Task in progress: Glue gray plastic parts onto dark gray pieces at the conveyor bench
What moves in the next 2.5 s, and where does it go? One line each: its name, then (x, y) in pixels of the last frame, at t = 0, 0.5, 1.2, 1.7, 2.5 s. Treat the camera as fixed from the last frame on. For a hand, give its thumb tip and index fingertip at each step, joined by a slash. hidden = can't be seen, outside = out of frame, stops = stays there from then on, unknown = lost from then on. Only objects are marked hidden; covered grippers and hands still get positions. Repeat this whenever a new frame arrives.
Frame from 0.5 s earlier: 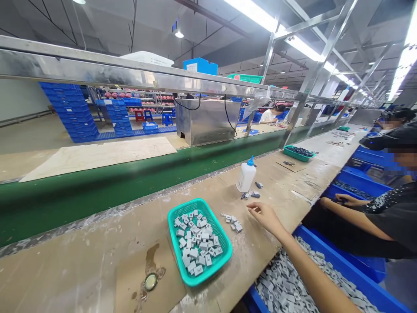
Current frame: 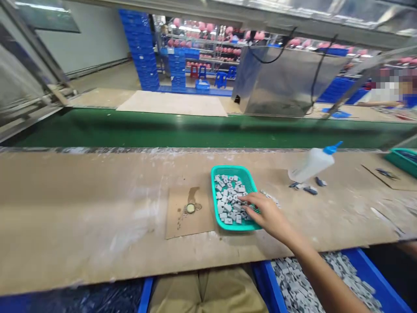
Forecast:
dark gray plastic piece: hidden outside (172, 241) (167, 243) (177, 235)
right hand: (245, 204)/(237, 201) (230, 209)/(228, 206) (198, 208)/(196, 203) (194, 211)/(194, 206) (195, 215)/(197, 208)

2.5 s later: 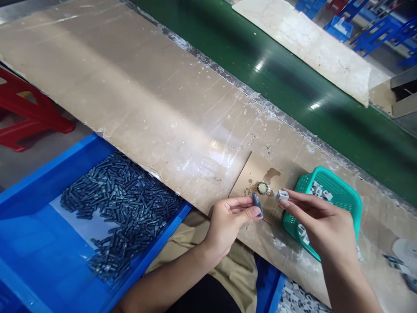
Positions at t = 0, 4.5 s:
left hand: (265, 208)/(259, 200) (204, 228)/(191, 214)
right hand: (282, 200)/(283, 192) (324, 228)/(320, 225)

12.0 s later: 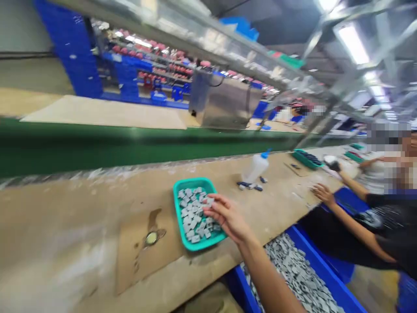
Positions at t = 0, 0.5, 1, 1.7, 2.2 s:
small light gray plastic part: (210, 202) (172, 222) (153, 244) (155, 254) (161, 277)
dark gray plastic piece: hidden outside outside (127, 295) (152, 286)
right hand: (213, 205)/(210, 198) (172, 228)/(174, 222) (153, 245)/(154, 242) (151, 263)/(157, 252) (157, 290)/(161, 281)

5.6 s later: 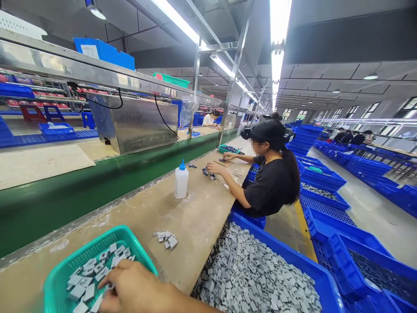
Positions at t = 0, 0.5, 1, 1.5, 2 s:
small light gray plastic part: hidden (99, 287) outside outside outside
right hand: (95, 309)/(97, 289) (102, 282)/(101, 281) outside/(97, 304) outside outside

